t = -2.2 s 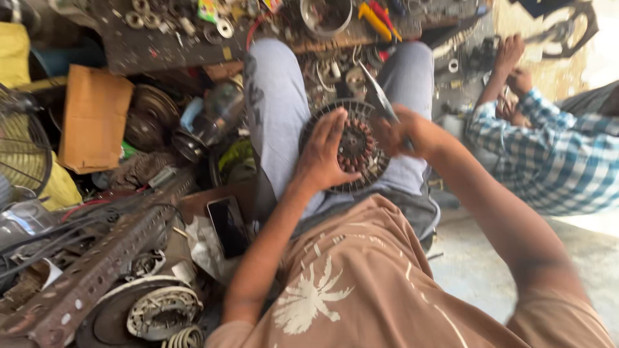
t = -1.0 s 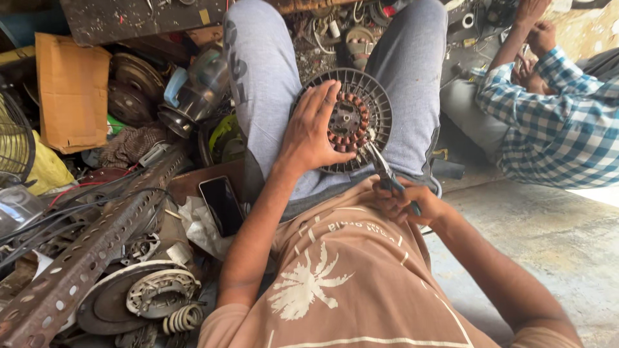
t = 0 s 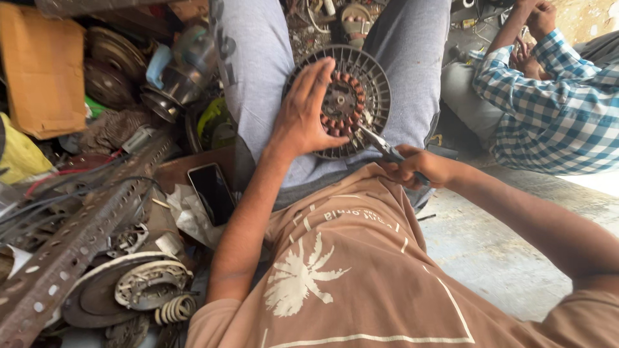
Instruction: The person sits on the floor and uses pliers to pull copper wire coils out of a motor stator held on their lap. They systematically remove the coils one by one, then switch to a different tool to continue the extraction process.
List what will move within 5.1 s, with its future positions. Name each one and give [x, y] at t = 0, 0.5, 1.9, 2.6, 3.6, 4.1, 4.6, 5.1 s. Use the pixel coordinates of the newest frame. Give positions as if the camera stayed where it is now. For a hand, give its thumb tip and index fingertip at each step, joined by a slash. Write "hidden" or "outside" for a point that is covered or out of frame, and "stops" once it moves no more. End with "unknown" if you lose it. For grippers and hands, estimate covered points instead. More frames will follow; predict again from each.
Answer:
teal-handled long-nose pliers: [393, 155] [379, 154] [372, 147] outside [394, 150] [397, 149] [373, 149] [380, 150]
right hand: [405, 178]/[393, 168] [384, 175]/[380, 162] [377, 183]/[369, 163] outside [418, 179]/[392, 166] [421, 175]/[393, 163] [377, 176]/[372, 145] [401, 176]/[381, 166]

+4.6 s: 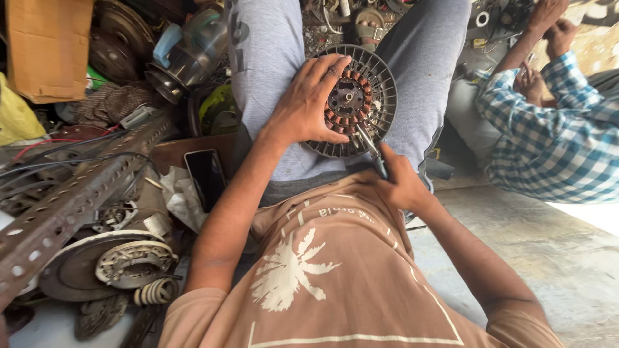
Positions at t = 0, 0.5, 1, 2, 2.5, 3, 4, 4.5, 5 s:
motor stator with copper coils: [346, 100] [347, 100] [348, 104] [356, 112] [350, 105] [354, 103] [351, 99] [352, 102] [355, 114]
teal-handled long-nose pliers: [375, 156] [383, 157] [381, 153] [393, 2] [394, 164] [385, 167] [371, 155] [371, 151] [401, 38]
left hand: [344, 145]/[345, 58] [348, 146]/[350, 61] [346, 147]/[352, 66] [355, 153]/[353, 66] [354, 144]/[353, 65] [354, 152]/[359, 65] [355, 143]/[354, 63] [358, 145]/[345, 58] [352, 156]/[358, 71]
right hand: [377, 183]/[375, 151] [401, 185]/[382, 173] [400, 180]/[379, 168] [412, 27]/[380, 17] [419, 196]/[390, 181] [405, 196]/[383, 180] [369, 190]/[361, 167] [370, 181]/[368, 160] [414, 71]/[393, 54]

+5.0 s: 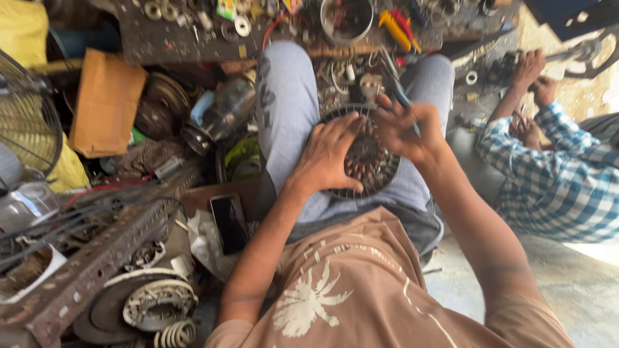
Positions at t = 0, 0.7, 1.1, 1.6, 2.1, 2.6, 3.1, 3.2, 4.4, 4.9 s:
motor stator with copper coils: [361, 155] [357, 140] [359, 146] [359, 146] [356, 148] [359, 150] [362, 155] [362, 153] [361, 143] [359, 141]
teal-handled long-nose pliers: [398, 91] [402, 190] [392, 205] [386, 198] [379, 197] [384, 188] [367, 49] [389, 66] [387, 195] [378, 187]
left hand: [360, 192]/[362, 118] [360, 184]/[356, 106] [357, 188]/[354, 106] [358, 186]/[352, 107] [356, 185]/[350, 111] [362, 187]/[350, 112] [365, 189]/[355, 117] [364, 192]/[357, 117] [366, 179]/[358, 110] [368, 178]/[355, 109]
right hand: [411, 117]/[391, 103] [424, 224]/[399, 205] [411, 236]/[392, 219] [385, 221]/[380, 204] [380, 229]/[372, 210] [394, 216]/[390, 194] [381, 65]/[361, 62] [402, 92]/[376, 83] [389, 221]/[383, 208] [376, 210]/[382, 184]

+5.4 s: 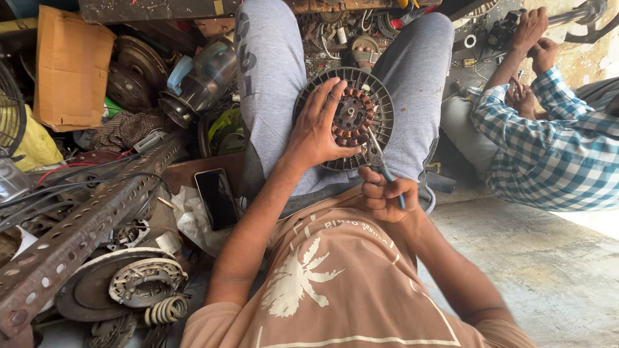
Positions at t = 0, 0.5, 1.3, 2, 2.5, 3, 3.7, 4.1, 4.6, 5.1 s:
teal-handled long-nose pliers: [381, 165] [378, 159] [411, 92] [384, 177] [374, 171] [380, 169] [425, 135] [363, 24] [390, 179] [380, 173]
left hand: [360, 152]/[342, 81] [362, 156]/[343, 82] [350, 163]/[352, 84] [355, 156]/[339, 79] [353, 153]/[337, 78] [353, 155]/[339, 82] [354, 156]/[341, 83] [357, 159]/[338, 89] [354, 153]/[350, 73] [353, 155]/[346, 76]
right hand: [393, 194]/[378, 179] [377, 183]/[373, 165] [428, 115]/[396, 101] [399, 205]/[381, 190] [374, 193]/[370, 173] [379, 194]/[371, 182] [443, 167]/[423, 158] [374, 40]/[356, 37] [405, 205]/[389, 192] [388, 198]/[383, 187]

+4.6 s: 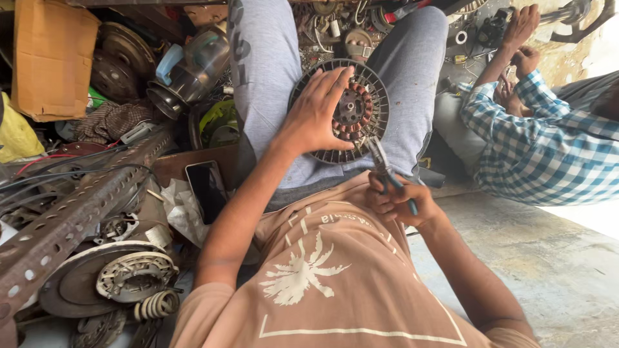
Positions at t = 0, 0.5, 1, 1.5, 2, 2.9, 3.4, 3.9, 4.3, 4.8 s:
teal-handled long-nose pliers: [387, 174] [376, 168] [377, 166] [369, 161] [381, 159] [407, 128] [376, 175] [356, 169] [359, 165] [381, 159]
left hand: [351, 148]/[349, 66] [350, 150]/[346, 69] [352, 146]/[349, 72] [352, 148]/[353, 76] [353, 150]/[350, 76] [352, 153]/[345, 77] [350, 151]/[347, 74] [347, 148]/[346, 74] stops
right hand: [401, 200]/[385, 187] [384, 193]/[378, 182] [388, 186]/[376, 177] [371, 186]/[365, 172] [380, 184]/[376, 164] [419, 149]/[396, 140] [392, 199]/[376, 190] [352, 194]/[349, 179] [357, 194]/[354, 178] [373, 189]/[373, 176]

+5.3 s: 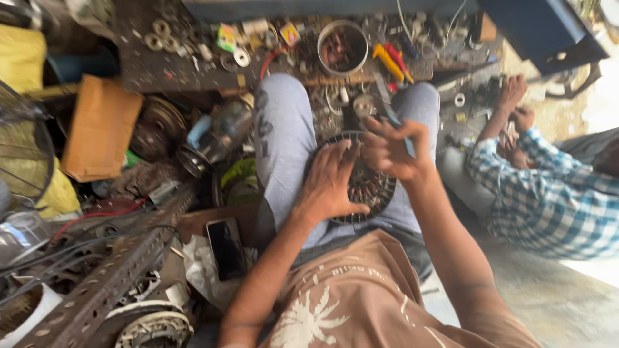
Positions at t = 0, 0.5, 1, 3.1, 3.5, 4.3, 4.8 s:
teal-handled long-nose pliers: [395, 121] [409, 186] hidden outside hidden hidden hidden
red and yellow handled snips: [390, 59] [390, 59] [390, 59] [390, 59] [393, 44] [432, 140] [402, 190]
left hand: [366, 210]/[356, 141] [380, 209]/[355, 142] [337, 186]/[365, 154] [322, 156]/[294, 119] [320, 158]/[297, 123] [346, 193]/[341, 168] [382, 210]/[361, 169]
right hand: [401, 133]/[376, 124] [406, 201]/[416, 180] [398, 196]/[411, 169] outside [397, 57]/[407, 32] [423, 171]/[435, 156] [408, 223]/[412, 206]

